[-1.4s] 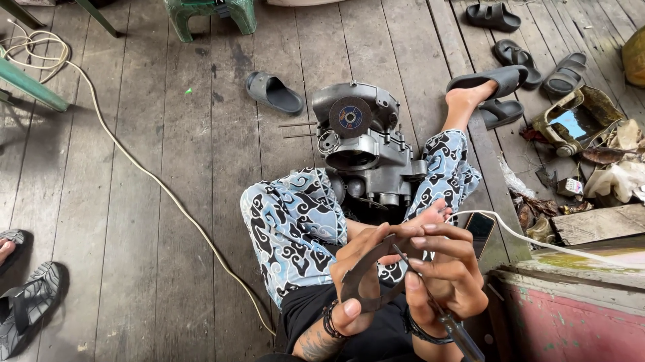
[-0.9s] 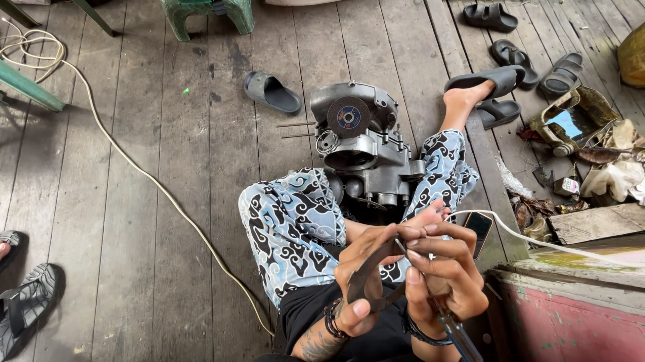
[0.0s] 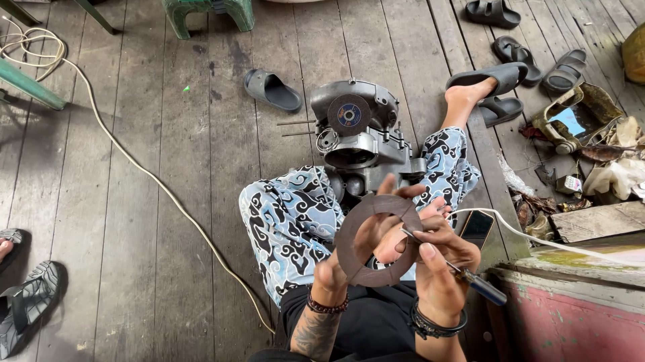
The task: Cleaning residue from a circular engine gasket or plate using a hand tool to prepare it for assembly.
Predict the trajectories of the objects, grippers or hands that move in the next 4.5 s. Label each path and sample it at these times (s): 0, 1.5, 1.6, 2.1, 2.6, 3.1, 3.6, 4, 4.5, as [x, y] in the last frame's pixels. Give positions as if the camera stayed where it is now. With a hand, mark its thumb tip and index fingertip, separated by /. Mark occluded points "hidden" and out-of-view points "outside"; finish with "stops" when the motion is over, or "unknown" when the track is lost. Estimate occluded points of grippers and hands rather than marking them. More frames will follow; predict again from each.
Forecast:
dark brown ring-shaped clutch plate: [379, 240] [368, 271] [368, 272] [367, 270] [365, 267] [368, 270] [367, 273] stops
dark-handled screwdriver: [464, 273] [451, 314] [447, 314] [451, 309] [447, 305] [453, 307] [451, 307] [448, 310] [453, 309]
left hand: [321, 270]/[382, 216] [351, 304]/[366, 228] [352, 305]/[365, 228] [354, 302]/[367, 227] [352, 302]/[367, 226] [360, 307]/[369, 231] [358, 309]/[369, 234] [352, 314]/[361, 239] [353, 315]/[364, 238]
right hand: [426, 250]/[418, 237] [417, 273]/[421, 271] [414, 277]/[418, 273] [413, 271]/[416, 271] [412, 266]/[414, 263] [414, 270]/[418, 269] stops

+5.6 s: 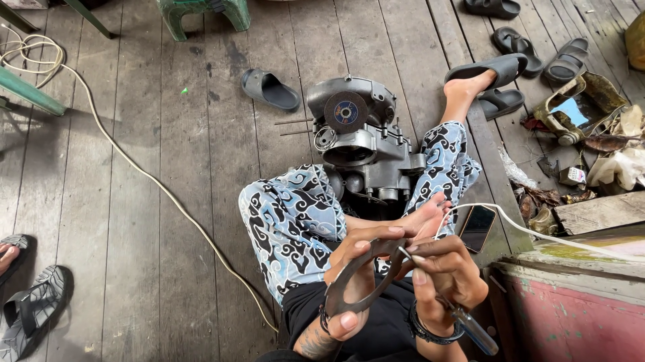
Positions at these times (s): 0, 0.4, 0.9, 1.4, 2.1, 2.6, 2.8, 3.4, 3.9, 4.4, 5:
left hand: [353, 317]/[366, 243] [357, 317]/[367, 246] [351, 307]/[362, 237] [355, 301]/[363, 232] [357, 311]/[359, 237] [356, 317]/[360, 247] [357, 318]/[360, 251] [359, 322]/[365, 254] stops
right hand: [418, 274]/[419, 269] [419, 269]/[421, 266] [436, 274]/[435, 266] [416, 271]/[416, 264] [415, 271]/[415, 269] [412, 277]/[413, 277] [409, 280]/[412, 278] [421, 272]/[421, 272] [416, 279]/[419, 279] [422, 271]/[422, 269] [419, 271]/[419, 270]

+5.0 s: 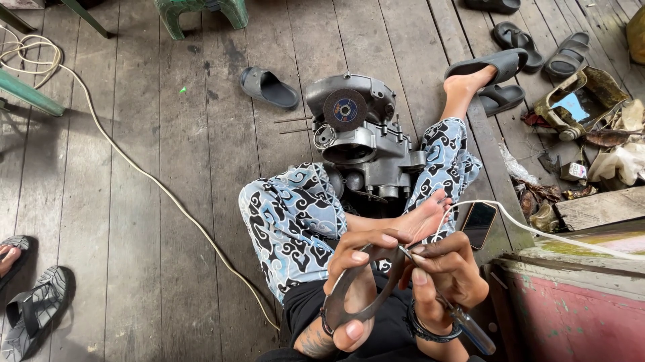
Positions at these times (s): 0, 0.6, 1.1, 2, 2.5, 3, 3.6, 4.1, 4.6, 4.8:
dark brown ring-shaped clutch plate: [365, 288] [378, 300] [359, 288] [361, 287] [366, 286] [369, 284] [368, 290] stops
dark-handled screwdriver: [455, 310] [456, 311] [449, 317] [448, 310] [454, 311] [454, 311] [460, 317] [462, 319] [461, 319] [455, 324]
left hand: [359, 322]/[367, 255] [369, 335]/[385, 274] [351, 323]/[357, 253] [356, 322]/[358, 255] [360, 321]/[362, 254] [364, 319]/[364, 249] [358, 325]/[364, 258] [359, 332]/[366, 264] [363, 328]/[366, 257] [356, 329]/[361, 260]
right hand: [419, 270]/[420, 270] [432, 269]/[429, 268] [411, 280]/[412, 273] [410, 282]/[408, 273] [419, 284]/[415, 276] [420, 280]/[418, 276] [420, 291]/[419, 289] [423, 290]/[423, 284] [423, 285]/[422, 282] [417, 289]/[418, 286]

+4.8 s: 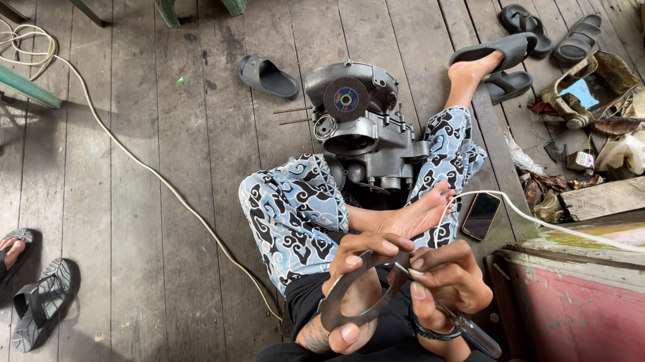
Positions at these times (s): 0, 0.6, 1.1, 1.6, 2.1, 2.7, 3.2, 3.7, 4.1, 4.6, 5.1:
dark brown ring-shaped clutch plate: [365, 289] [364, 286] [368, 292] [357, 243] [379, 263] [384, 271] stops
dark-handled screwdriver: [457, 319] [457, 316] [456, 315] [486, 292] [459, 304] [456, 312] [461, 310] [461, 312] [462, 311] [461, 312] [461, 306]
left hand: [355, 326]/[359, 257] [358, 325]/[359, 254] [366, 330]/[371, 264] [293, 260]/[360, 190] [379, 282]/[405, 214] [361, 316]/[413, 230] [360, 317]/[410, 230] [360, 311]/[409, 232] [361, 313]/[407, 231] [358, 311]/[406, 232] [364, 314]/[409, 231]
right hand: [418, 284]/[420, 281] [418, 279]/[419, 276] [413, 283]/[413, 281] [456, 261]/[454, 253] [423, 261]/[427, 253] [419, 268]/[421, 265] [419, 269]/[420, 267] [420, 270]/[421, 268] [418, 269]/[418, 263] [418, 271]/[419, 267] [422, 265]/[422, 258]

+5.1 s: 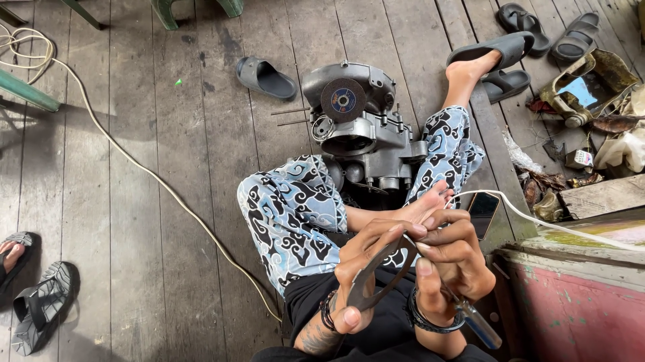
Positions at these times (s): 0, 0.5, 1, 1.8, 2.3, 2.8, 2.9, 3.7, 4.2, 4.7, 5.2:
dark brown ring-shaped clutch plate: [382, 271] [379, 270] [380, 269] [315, 223] [307, 219] [304, 219] [304, 219] [306, 217] [310, 226] stops
dark-handled screwdriver: [461, 305] [464, 312] [467, 314] [394, 255] [376, 212] [369, 207] [369, 207] hidden hidden hidden hidden
left hand: [363, 313]/[408, 230] [356, 310]/[406, 231] [351, 306]/[404, 226] [273, 248]/[311, 170] [265, 243]/[301, 172] [263, 241]/[299, 174] [263, 242]/[299, 173] [263, 238]/[302, 171] [268, 240]/[308, 170] [265, 245]/[305, 176] [268, 247]/[309, 178]
right hand: [421, 264]/[422, 257] [417, 269]/[418, 263] [413, 274]/[417, 270] [379, 255]/[376, 244] [370, 216]/[369, 209] [368, 218]/[376, 212] [371, 217]/[377, 211] [362, 221]/[362, 215] [363, 230]/[364, 227] [406, 259]/[405, 260] [363, 249]/[363, 255]

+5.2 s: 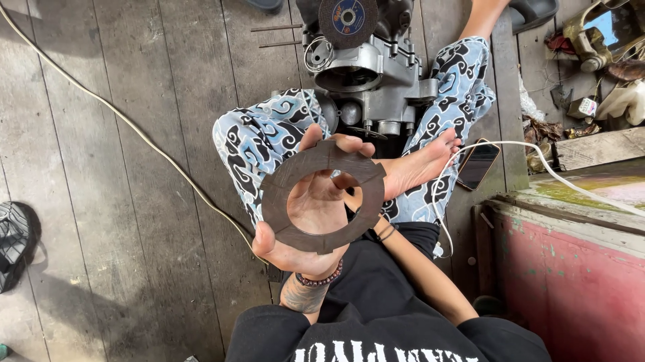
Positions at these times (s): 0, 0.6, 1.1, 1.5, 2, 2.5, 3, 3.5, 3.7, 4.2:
dark brown ring-shaped clutch plate: [324, 196] [329, 187] [340, 193] [365, 205] [378, 209] [383, 216] [383, 208] [381, 201] [374, 194] [388, 201]
small blue-handled brush: hidden [407, 203] [428, 189] [413, 202] [410, 213] [409, 214] [403, 216] [425, 212] [402, 224] [410, 215]
left hand: [267, 226]/[319, 129] [274, 213]/[326, 120] [288, 218]/[341, 122] [324, 242]/[379, 128] [356, 247]/[401, 142] [361, 259]/[411, 152] [355, 239]/[413, 146] [341, 220]/[401, 137] [337, 216]/[396, 131] [357, 228]/[413, 141]
right hand: [360, 198]/[358, 203] [427, 231]/[413, 223] [425, 204]/[402, 189] [424, 212]/[421, 195] [404, 216]/[413, 209] [400, 215]/[407, 211] [395, 219]/[403, 214] [409, 211]/[425, 205] [394, 221]/[405, 219] [394, 218]/[406, 217]

